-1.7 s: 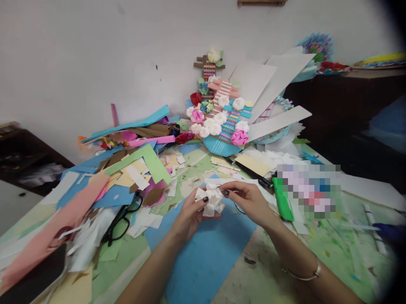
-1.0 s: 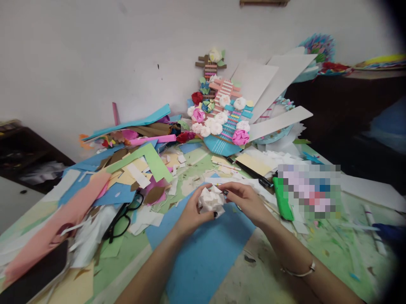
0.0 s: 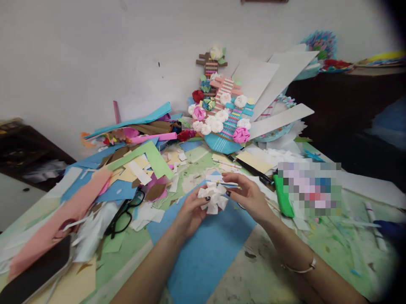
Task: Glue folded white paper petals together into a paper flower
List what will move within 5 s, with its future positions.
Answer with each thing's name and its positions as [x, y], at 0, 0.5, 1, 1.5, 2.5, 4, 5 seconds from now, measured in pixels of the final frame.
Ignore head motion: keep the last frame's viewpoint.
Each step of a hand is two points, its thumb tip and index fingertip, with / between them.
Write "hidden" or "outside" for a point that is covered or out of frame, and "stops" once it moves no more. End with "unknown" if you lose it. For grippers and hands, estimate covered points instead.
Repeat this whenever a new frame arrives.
white paper flower: [214, 197] [211, 199] [214, 197] [216, 209] [217, 211] [215, 209] [217, 207]
left hand: [211, 199]/[212, 187] [215, 214]/[213, 188] [218, 206]/[211, 181] [215, 213]/[219, 203] [215, 207]/[213, 208] [213, 207]/[214, 209] [214, 212]/[215, 212]
right hand: [227, 192]/[222, 183] [223, 201]/[216, 202] [226, 195]/[220, 198] [220, 204]/[217, 208] [219, 202]/[221, 209] [278, 169]/[280, 175] unknown

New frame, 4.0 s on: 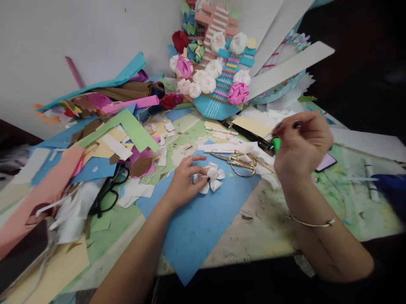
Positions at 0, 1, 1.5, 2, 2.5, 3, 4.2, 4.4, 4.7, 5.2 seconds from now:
white paper flower: [210, 178] [212, 176] [217, 179] [224, 184] stops
blue hot glue gun: [391, 186] hidden hidden hidden [255, 224] [255, 227] [359, 201] [393, 193] stops
left hand: [208, 177]/[208, 178] [209, 181]/[210, 181] [210, 181]/[212, 188] [214, 186]/[217, 194] [215, 187]/[218, 195] [216, 188]/[217, 196] [216, 188]/[218, 186] stops

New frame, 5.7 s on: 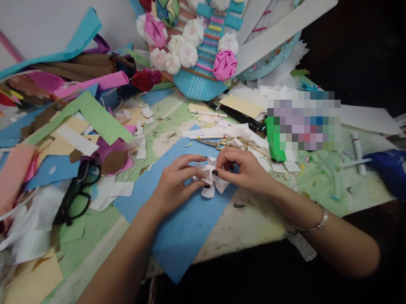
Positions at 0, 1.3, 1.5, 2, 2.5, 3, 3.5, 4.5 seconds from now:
left hand: [206, 179]/[207, 180] [209, 181]/[209, 180] [209, 181]/[207, 180] [208, 180]/[207, 181] [211, 179]/[212, 170] [213, 177]/[214, 180] [210, 177]/[212, 181] [208, 180]/[211, 177]
right hand: [217, 170]/[220, 174] [217, 175]/[217, 181] [217, 174]/[217, 181] [216, 176]/[214, 182] [223, 169]/[215, 165] [225, 162]/[224, 162] [228, 164]/[222, 164] [219, 178]/[218, 180]

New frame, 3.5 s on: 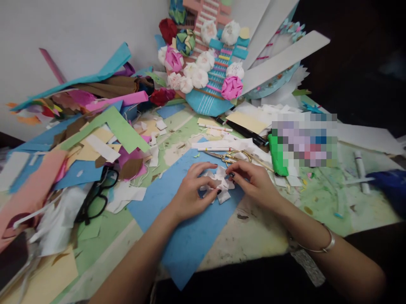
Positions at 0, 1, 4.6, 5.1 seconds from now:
white paper flower: [218, 183] [212, 187] [214, 191] [220, 192]
left hand: [216, 187]/[218, 191] [214, 190]/[217, 187] [219, 211]/[206, 169] [221, 207]/[221, 166]
right hand: [233, 176]/[227, 175] [224, 188]/[223, 190] unknown

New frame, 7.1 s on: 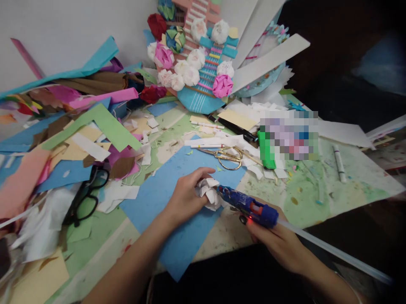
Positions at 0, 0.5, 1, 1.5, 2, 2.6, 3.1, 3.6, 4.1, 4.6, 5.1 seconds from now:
white paper flower: [210, 193] [210, 194] [210, 195] [210, 194] [210, 195] [211, 196] [212, 197] [210, 198] [210, 204] [209, 202] [210, 200]
blue hot glue gun: [249, 207] [251, 213] [253, 209] [253, 214] [255, 211] [262, 218] [267, 224] [263, 227] [250, 231] [253, 231] [256, 231]
left hand: [207, 194]/[216, 174] [209, 193]/[215, 174] [208, 194]/[216, 174] [209, 193]/[216, 177] [210, 191]/[216, 185] [207, 191]/[213, 186] [207, 190]/[212, 186] [203, 197]/[216, 178] [205, 204]/[219, 180] [207, 201]/[219, 185] [211, 199]/[220, 188]
right hand: [245, 216]/[249, 226] [246, 221]/[251, 232] [247, 217]/[254, 230] [247, 222]/[251, 233] [250, 220]/[258, 232] [257, 224]/[264, 233] [259, 231]/[258, 233] [258, 233]/[262, 242] [250, 238]/[258, 248] [251, 236]/[259, 247] [253, 237]/[260, 245]

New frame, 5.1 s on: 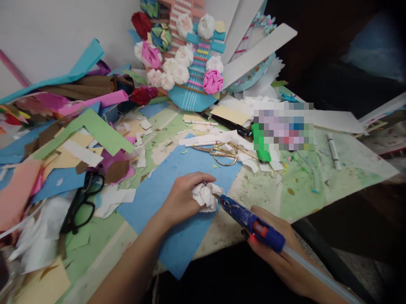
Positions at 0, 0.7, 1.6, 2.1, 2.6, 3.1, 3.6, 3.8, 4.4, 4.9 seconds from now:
white paper flower: [207, 197] [208, 196] [213, 203] stops
blue hot glue gun: [252, 224] [253, 227] [246, 204] [243, 219] [268, 213] [263, 218] [257, 210] [258, 210] [252, 208] [258, 210]
left hand: [207, 196]/[216, 184] [207, 195]/[216, 185] [214, 205]/[223, 196] [211, 202]/[221, 200] [209, 197]/[219, 195] [207, 196]/[212, 181] [207, 195]/[213, 190] [206, 196]/[213, 189] [206, 197]/[216, 193] [204, 194]/[215, 194]
right hand: [249, 229]/[256, 237] [249, 234]/[259, 242] [237, 204]/[234, 196] [234, 214]/[229, 206] [247, 215]/[250, 216] [251, 224]/[254, 224] [251, 219]/[252, 220] [252, 221]/[253, 222] stops

